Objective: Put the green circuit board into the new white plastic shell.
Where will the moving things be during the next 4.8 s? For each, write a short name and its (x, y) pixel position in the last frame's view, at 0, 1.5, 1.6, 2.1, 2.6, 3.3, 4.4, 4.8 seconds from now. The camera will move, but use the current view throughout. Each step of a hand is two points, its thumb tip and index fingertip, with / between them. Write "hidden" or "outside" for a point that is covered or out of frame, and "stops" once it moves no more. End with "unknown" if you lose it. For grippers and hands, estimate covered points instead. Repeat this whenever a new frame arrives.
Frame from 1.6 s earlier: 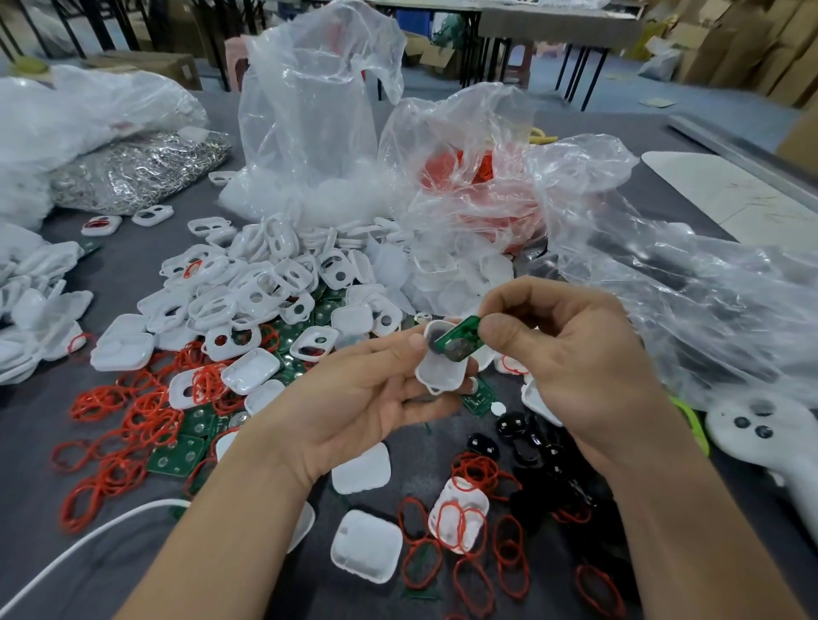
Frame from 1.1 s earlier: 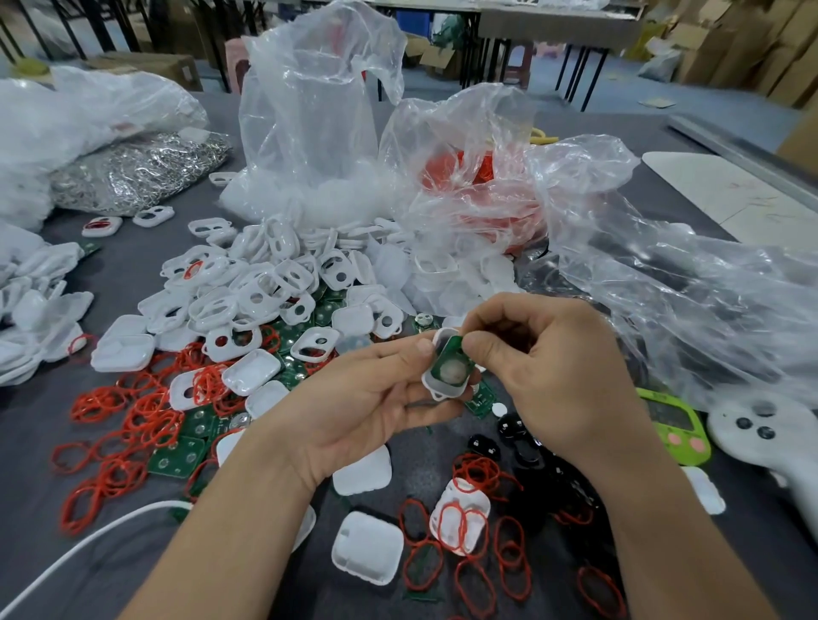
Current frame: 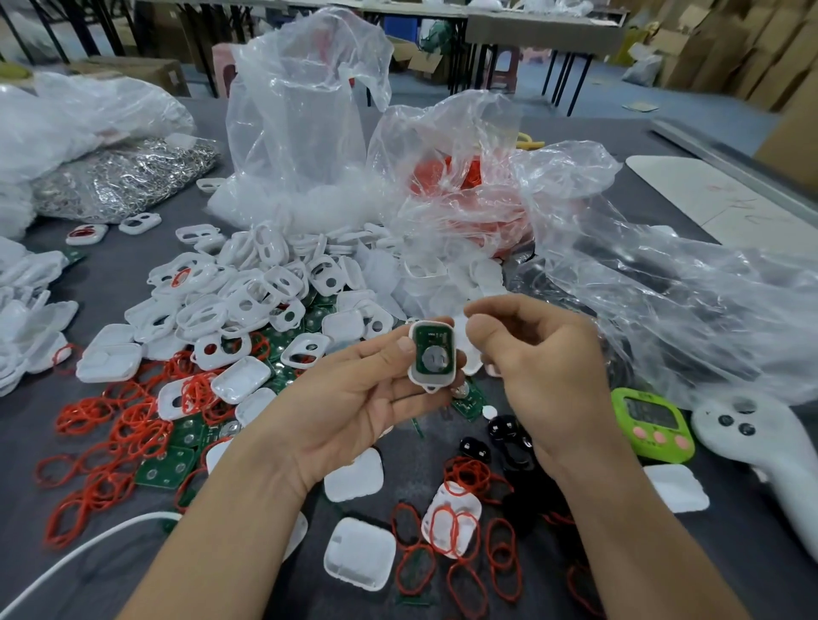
left hand: (420, 337)/(453, 326) (428, 374)/(449, 328) (426, 367)/(448, 329) (427, 366)/(447, 333) (423, 362)/(444, 339) (421, 356)/(442, 335) (418, 351)/(440, 331) (425, 352)/(444, 332)
right hand: (468, 316)/(465, 315) (437, 349)/(421, 334) (433, 353)/(418, 335) (434, 354)/(417, 342) (432, 367)/(422, 352) (445, 354)/(443, 353) (430, 369)/(430, 349) (431, 361)/(429, 353)

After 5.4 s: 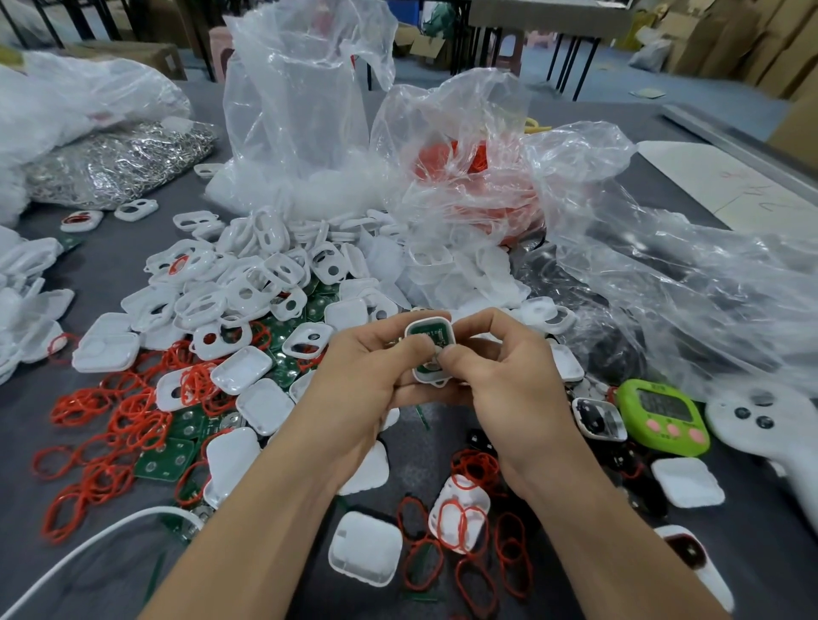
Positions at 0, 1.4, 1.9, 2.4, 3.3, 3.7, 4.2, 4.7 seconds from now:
white plastic shell with black button: (429, 349) (437, 361) (436, 357) (420, 354) (429, 351) (428, 352) (424, 350) (401, 340)
green circuit board: (431, 340) (433, 349) (433, 346) (425, 346) (429, 345) (428, 346) (424, 345) (401, 335)
left hand: (429, 344)/(454, 324) (435, 357)/(458, 336) (430, 351)/(455, 329) (416, 351)/(443, 332) (425, 352)/(445, 327) (422, 353)/(450, 329) (424, 355)/(444, 327) (403, 345)/(425, 331)
right hand: (437, 348)/(440, 344) (443, 341)/(444, 348) (437, 336)/(440, 346) (413, 361)/(427, 347) (439, 355)/(440, 347) (437, 350)/(438, 345) (474, 332)/(459, 332) (504, 377)/(498, 382)

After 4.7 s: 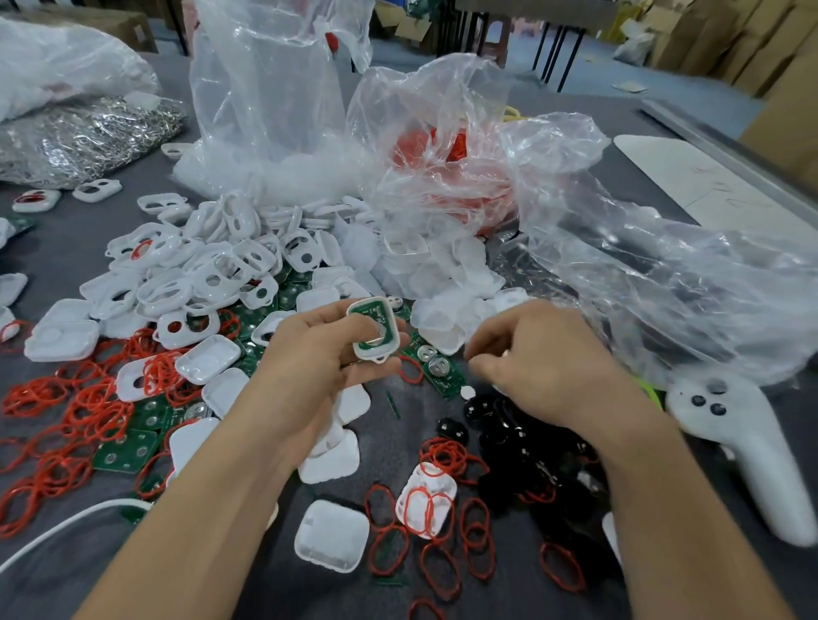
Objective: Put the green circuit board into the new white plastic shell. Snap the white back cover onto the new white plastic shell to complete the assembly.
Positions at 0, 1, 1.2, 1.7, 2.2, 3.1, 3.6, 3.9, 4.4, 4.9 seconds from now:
white plastic shell with black button: (373, 329) (382, 340) (382, 342) (380, 337) (382, 336) (382, 338) (376, 336) (383, 330) (391, 334) (394, 335)
green circuit board: (373, 323) (382, 335) (384, 336) (380, 332) (382, 331) (381, 333) (373, 331) (371, 323) hidden hidden
white back cover: hidden (444, 323) (439, 319) (425, 319) (437, 332) (438, 324) (405, 318) (395, 330) (397, 332) (401, 336)
left hand: (375, 333)/(397, 319) (385, 344)/(403, 314) (388, 346)/(406, 313) (385, 342)/(399, 310) (384, 340)/(402, 308) (384, 342)/(401, 312) (374, 340)/(387, 311) (376, 370)/(398, 309) (400, 366)/(399, 311) (402, 361)/(405, 310)
right hand: (475, 365)/(469, 370) (437, 325)/(441, 312) (433, 323)/(430, 312) (423, 338)/(429, 290) (443, 343)/(447, 309) (434, 334)/(447, 317) (421, 315)/(411, 311) (415, 314)/(404, 310) (417, 316)/(406, 309) (421, 322)/(409, 319)

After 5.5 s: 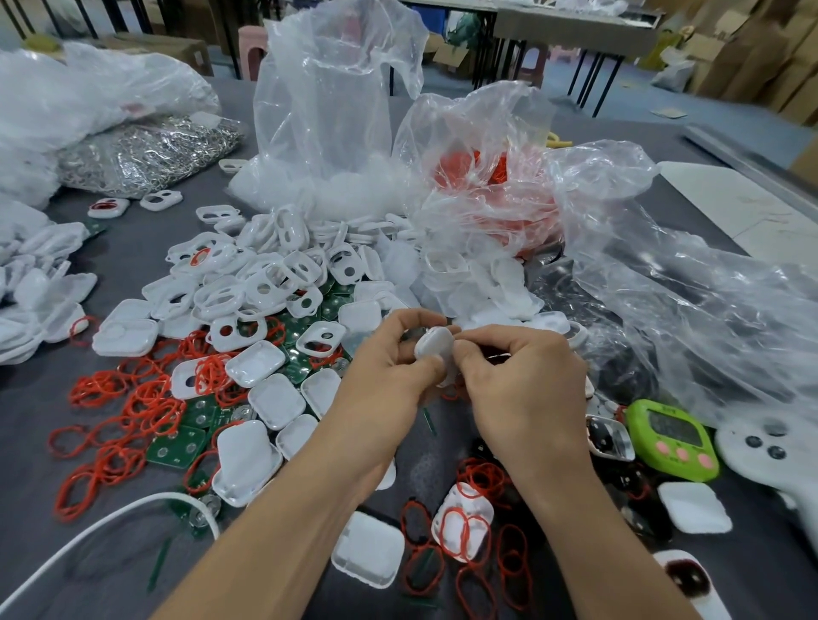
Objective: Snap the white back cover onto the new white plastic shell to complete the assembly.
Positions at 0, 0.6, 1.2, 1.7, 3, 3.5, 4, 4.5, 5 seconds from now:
white plastic shell with black button: (435, 354) (438, 355) (435, 351) (440, 353) (436, 333) (434, 339) (440, 341) (445, 354) (454, 339)
white back cover: (437, 352) (439, 352) (435, 349) (441, 350) (436, 329) (437, 337) (444, 337) (450, 337) (457, 336)
left hand: (438, 369)/(450, 330) (428, 343)/(441, 327) (417, 332)/(421, 320) (428, 358)/(439, 330) (445, 335)/(438, 295) (453, 344)/(443, 302) (443, 319)/(445, 302) (431, 332)/(450, 326) (440, 348)/(444, 318)
right hand: (455, 341)/(445, 340) (438, 342)/(448, 353) (439, 355)/(437, 339) (448, 353)/(445, 333) (436, 353)/(438, 337) (440, 341)/(424, 356) (440, 348)/(440, 322) (442, 364)/(446, 336) (455, 356)/(458, 321)

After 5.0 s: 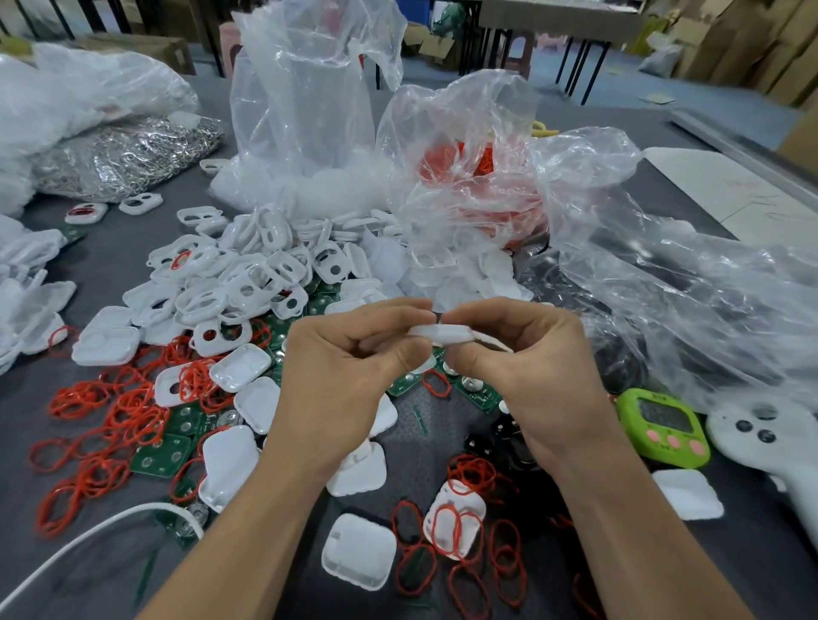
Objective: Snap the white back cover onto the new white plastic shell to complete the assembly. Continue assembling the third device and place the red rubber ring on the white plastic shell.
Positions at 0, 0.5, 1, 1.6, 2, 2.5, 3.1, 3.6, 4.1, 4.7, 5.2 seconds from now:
white plastic shell with black button: (440, 335) (419, 327) (429, 333) (390, 325) (392, 326) (391, 326) (393, 328) (396, 331) (417, 349) stops
green circuit board: hidden hidden (473, 300) (462, 330) (454, 349) (446, 372) (446, 372) (441, 389) (440, 404) stops
white back cover: (442, 332) (424, 324) (472, 292) (443, 358) (442, 360) (501, 344) hidden hidden hidden hidden hidden
translucent silicone pad: hidden hidden (442, 320) (421, 358) (415, 358) (415, 358) (414, 359) (417, 362) (445, 339) (442, 347) (489, 392)
left hand: (427, 345)/(429, 314) (421, 348)/(418, 304) (422, 342)/(437, 305) (379, 325)/(407, 301) (384, 329)/(408, 301) (384, 329)/(407, 300) (394, 334)/(410, 300) (389, 336)/(410, 305) (412, 361)/(433, 319) (410, 359)/(436, 318) (405, 355)/(430, 314)
right hand: (441, 353)/(443, 317) (428, 355)/(436, 330) (485, 307)/(483, 292) (444, 357)/(443, 351) (437, 382)/(450, 370) (470, 360)/(466, 337) (474, 358)/(467, 338) (464, 384)/(445, 355) (444, 331)/(457, 316) (448, 325)/(460, 322) (441, 347)/(446, 340)

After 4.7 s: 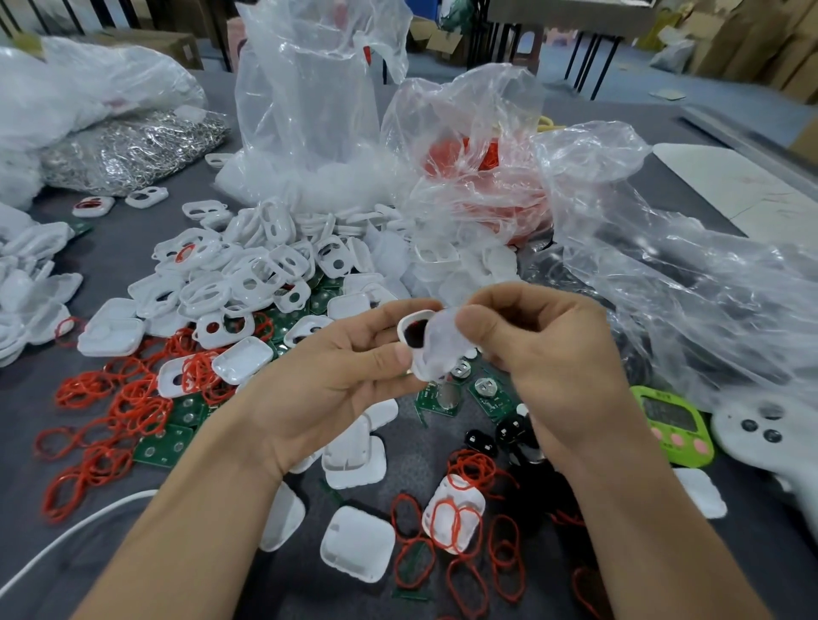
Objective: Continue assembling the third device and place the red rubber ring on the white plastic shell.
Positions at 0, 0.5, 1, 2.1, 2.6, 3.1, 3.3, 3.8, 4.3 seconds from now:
white plastic shell with black button: (419, 341) (419, 338) (423, 342) (432, 353) (431, 349) (427, 333) (410, 320) (413, 326) (424, 337)
translucent silicone pad: (444, 341) (490, 386) (490, 386) (490, 386) (490, 386) (490, 386) (489, 384) (481, 385) (456, 345)
left hand: (411, 353)/(438, 313) (406, 349)/(432, 308) (419, 353)/(440, 312) (421, 340)/(459, 334) (420, 343)/(452, 320) (410, 325)/(448, 306) (408, 313)/(434, 298) (400, 323)/(433, 301) (419, 350)/(446, 314)
right hand: (449, 319)/(461, 316) (442, 341)/(447, 334) (422, 353)/(435, 351) (419, 361)/(429, 343) (432, 353)/(429, 355) (491, 298)/(498, 294) (488, 358)/(483, 355) (478, 378)/(481, 370) (458, 333)/(475, 328)

